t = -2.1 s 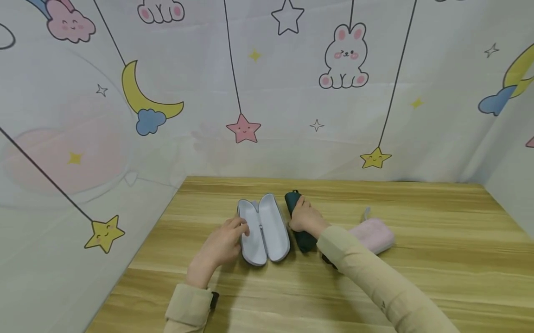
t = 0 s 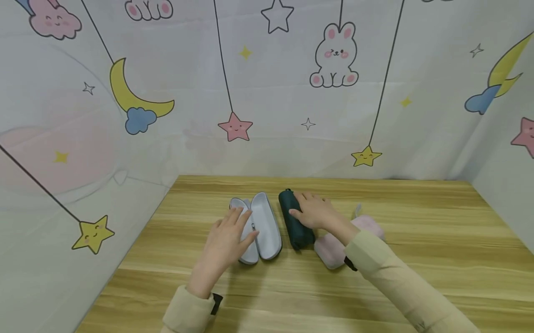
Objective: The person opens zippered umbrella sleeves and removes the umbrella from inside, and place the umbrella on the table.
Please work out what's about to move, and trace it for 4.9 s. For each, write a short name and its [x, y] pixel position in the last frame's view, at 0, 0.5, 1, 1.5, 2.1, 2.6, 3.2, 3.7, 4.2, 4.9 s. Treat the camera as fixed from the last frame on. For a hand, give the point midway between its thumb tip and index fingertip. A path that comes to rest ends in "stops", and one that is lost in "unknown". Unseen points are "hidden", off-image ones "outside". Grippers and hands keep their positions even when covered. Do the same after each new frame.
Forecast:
pink zippered umbrella case: [349, 242] [349, 242] [349, 242] [349, 242] [349, 242] [349, 242] [349, 242] [356, 242] [358, 240] [359, 239]
left hand: [250, 221] [259, 222] [273, 226] [292, 232] [309, 236] [322, 238] [332, 238] [343, 240] stops
right hand: [287, 201] [290, 205] [301, 215] [311, 222] [325, 224] [336, 222] [346, 217] [351, 218] stops

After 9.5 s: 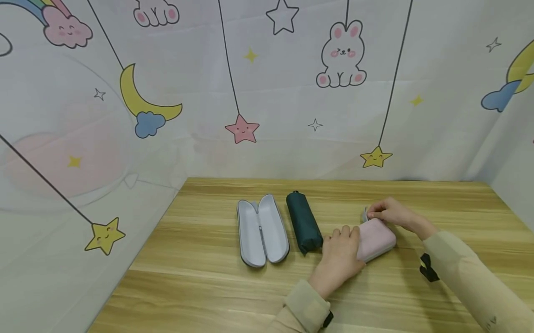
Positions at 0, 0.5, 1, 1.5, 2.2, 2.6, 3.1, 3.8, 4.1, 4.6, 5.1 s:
right hand: [361, 215] [362, 216] [364, 215] [367, 217] [369, 218] [370, 218] [373, 219] [375, 221] [376, 221] [377, 222] [379, 224]

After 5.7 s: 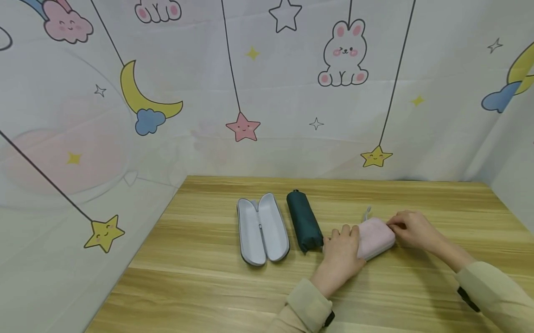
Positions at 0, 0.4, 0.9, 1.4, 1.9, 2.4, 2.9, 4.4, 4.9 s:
right hand: [381, 225] [382, 226] [382, 227] [384, 229] [387, 230] [388, 232] [389, 233] [392, 237] [392, 237]

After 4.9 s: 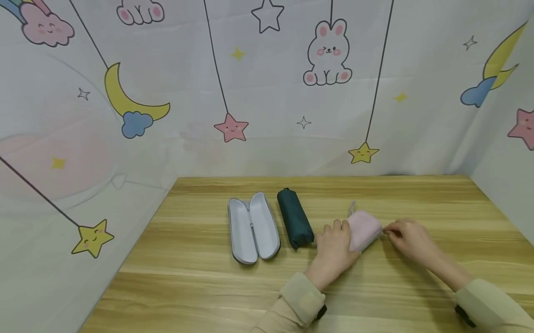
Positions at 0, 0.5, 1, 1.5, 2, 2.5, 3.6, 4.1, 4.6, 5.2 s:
left hand: [346, 237] [349, 237] [349, 237] [340, 248] [340, 248] [341, 249] [343, 251] stops

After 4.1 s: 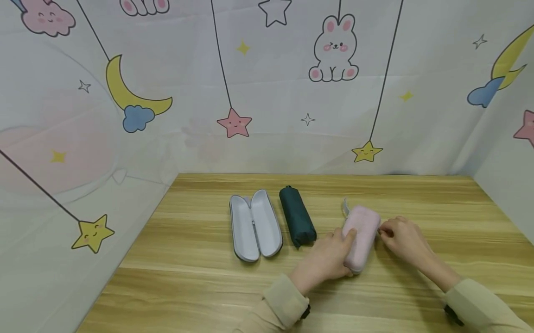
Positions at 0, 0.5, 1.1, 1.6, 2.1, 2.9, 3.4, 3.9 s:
right hand: [374, 231] [374, 232] [373, 233] [373, 235] [373, 236] [372, 239] stops

